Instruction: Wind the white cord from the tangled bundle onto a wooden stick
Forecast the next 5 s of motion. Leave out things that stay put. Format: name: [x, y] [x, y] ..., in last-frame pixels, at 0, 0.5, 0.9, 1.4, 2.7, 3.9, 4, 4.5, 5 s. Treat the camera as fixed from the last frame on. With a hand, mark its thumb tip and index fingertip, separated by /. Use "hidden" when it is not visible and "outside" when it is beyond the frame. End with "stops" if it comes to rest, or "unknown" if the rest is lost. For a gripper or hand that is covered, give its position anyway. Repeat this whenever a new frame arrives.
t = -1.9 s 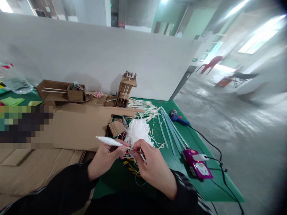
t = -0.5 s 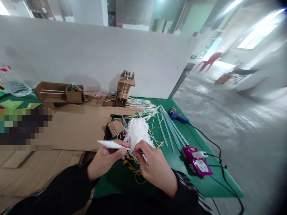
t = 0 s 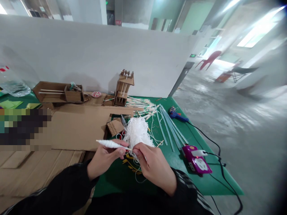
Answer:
right hand: [135, 151]/[134, 154] [135, 153]/[135, 155] [135, 152]/[134, 157] [135, 154]/[135, 155] [138, 152]/[138, 155] stops

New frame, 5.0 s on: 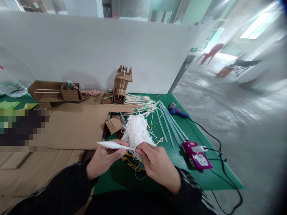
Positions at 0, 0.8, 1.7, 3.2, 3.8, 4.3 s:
wooden stick wound with white cord: [121, 147] [124, 147] [128, 148] [127, 142] [118, 124] [115, 127]
tangled white cord bundle: [136, 131] [136, 131] [136, 131] [136, 131] [133, 139] [133, 139]
left hand: [127, 150]/[128, 146] [126, 148]/[125, 144] [126, 148]/[126, 145] [126, 145]/[129, 144] [115, 130]/[119, 135] [113, 133]/[115, 141]
right hand: [138, 151]/[138, 154] [138, 152]/[139, 152] [142, 152]/[142, 157] [151, 152]/[148, 146] [125, 142]/[124, 143] [122, 141]/[122, 140]

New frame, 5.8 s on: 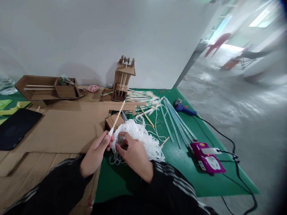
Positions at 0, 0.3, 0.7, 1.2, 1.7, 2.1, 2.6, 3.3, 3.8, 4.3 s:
wooden stick wound with white cord: [113, 128] [115, 129] [118, 128] [119, 131] [122, 133] [113, 128] [114, 127] [113, 128] [115, 128] [119, 131]
left hand: [111, 134]/[113, 142] [111, 135]/[113, 141] [114, 135]/[115, 143] [115, 137]/[114, 146] [117, 139]/[119, 145] [111, 134]/[115, 139] [113, 134]/[116, 139] [113, 134]/[115, 137] [114, 136]/[117, 140] [117, 139]/[120, 139]
right hand: [116, 144]/[117, 134] [115, 144]/[118, 132] [113, 147]/[117, 133] [119, 140]/[117, 144] [121, 140]/[119, 143] [123, 140]/[123, 143] [121, 141]/[116, 141] [118, 144]/[115, 144] [118, 141]/[116, 144] [120, 142]/[118, 145]

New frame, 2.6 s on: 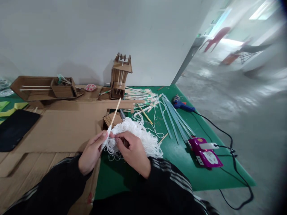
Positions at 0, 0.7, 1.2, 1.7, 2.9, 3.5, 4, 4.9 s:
wooden stick wound with white cord: [111, 125] [110, 126] [112, 126] [117, 129] hidden [112, 128] stops
left hand: [110, 132]/[113, 136] [110, 131]/[113, 135] [111, 133]/[115, 137] [114, 137]/[118, 137] unknown
right hand: [119, 138]/[114, 139] [116, 142]/[113, 142] [115, 138]/[114, 142] [117, 140]/[116, 143] [123, 136]/[123, 141] [120, 144]/[119, 143] [117, 146]/[113, 139] [116, 145]/[115, 142]

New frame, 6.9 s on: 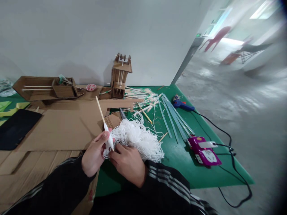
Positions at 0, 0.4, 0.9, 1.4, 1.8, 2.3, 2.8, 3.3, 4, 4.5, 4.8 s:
wooden stick wound with white cord: [105, 125] [105, 125] [113, 129] [121, 128] [124, 128] [127, 138] [127, 141] [127, 143] [123, 144] [114, 146] [104, 151]
left hand: [110, 132]/[112, 130] [114, 133]/[114, 129] [117, 139]/[117, 133] [118, 140]/[120, 138] [119, 140]/[121, 136] [118, 148]/[121, 134] [117, 144]/[119, 134] [115, 141]/[112, 134] [120, 148]/[122, 143] [103, 151]/[110, 146] [101, 155]/[99, 155]
right hand: [111, 157]/[111, 155] [111, 158]/[112, 158] [117, 157]/[117, 157] [120, 157]/[119, 156] [106, 165]/[114, 149] [120, 151]/[122, 158] [127, 141]/[129, 150] [131, 139]/[132, 145] [131, 140]/[132, 147] [132, 140]/[134, 148] [133, 140]/[132, 146]

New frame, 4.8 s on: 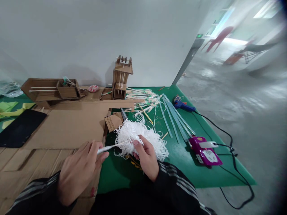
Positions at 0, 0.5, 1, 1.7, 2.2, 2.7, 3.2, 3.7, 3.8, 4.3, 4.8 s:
wooden stick wound with white cord: [106, 149] [93, 158] [86, 142] [116, 143] [115, 141] [117, 140] [116, 137] [113, 139] [114, 147] [124, 150] [124, 149]
left hand: [103, 152]/[101, 153] [85, 170]/[91, 156] [98, 141]/[102, 153] [122, 146]/[120, 148] [123, 142]/[120, 143] [125, 148]/[123, 140] [121, 142]/[118, 145] [114, 147]/[114, 146] [116, 152]/[115, 151] [121, 149]/[120, 150] [124, 149]/[126, 149]
right hand: [134, 139]/[133, 144] [133, 141]/[130, 145] [125, 152]/[127, 150] [130, 143]/[132, 146] [124, 150]/[126, 150] [128, 148]/[128, 153] [130, 145]/[131, 150] [132, 143]/[133, 147] stops

